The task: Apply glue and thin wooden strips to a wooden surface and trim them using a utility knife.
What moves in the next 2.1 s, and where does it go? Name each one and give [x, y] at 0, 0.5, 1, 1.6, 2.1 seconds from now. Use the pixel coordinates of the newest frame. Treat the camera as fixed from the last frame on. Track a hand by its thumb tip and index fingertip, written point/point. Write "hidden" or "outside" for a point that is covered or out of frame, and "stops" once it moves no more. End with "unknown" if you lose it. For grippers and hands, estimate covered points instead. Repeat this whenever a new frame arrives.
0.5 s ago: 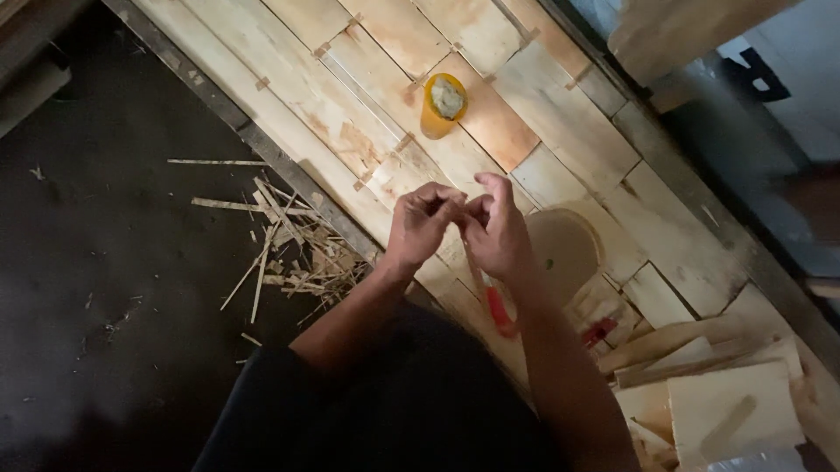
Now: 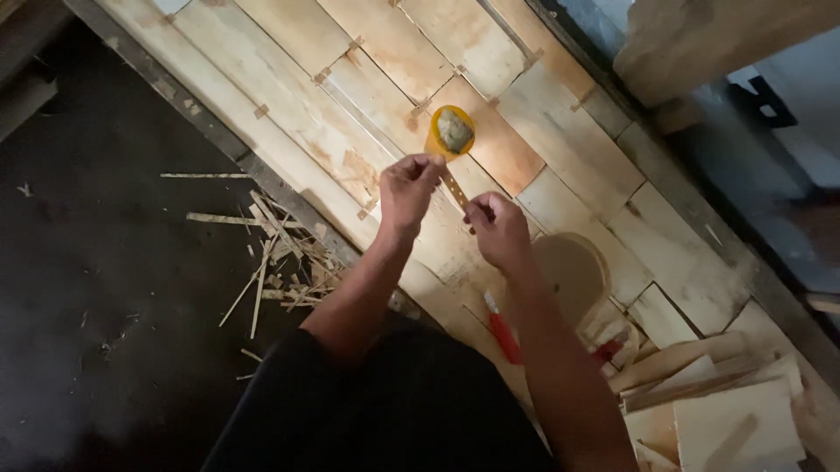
thin brown perforated strip: [454, 190] [458, 142] [456, 150] [459, 147] [462, 144]
left hand: [440, 161]/[442, 162] [438, 118]/[399, 93] [456, 138]/[409, 125] [449, 142]/[420, 130] [462, 139]/[422, 127]
right hand: [469, 208]/[468, 209] [468, 147]/[483, 140] [464, 151]/[481, 143] [504, 135]/[522, 124] [471, 147]/[491, 136]

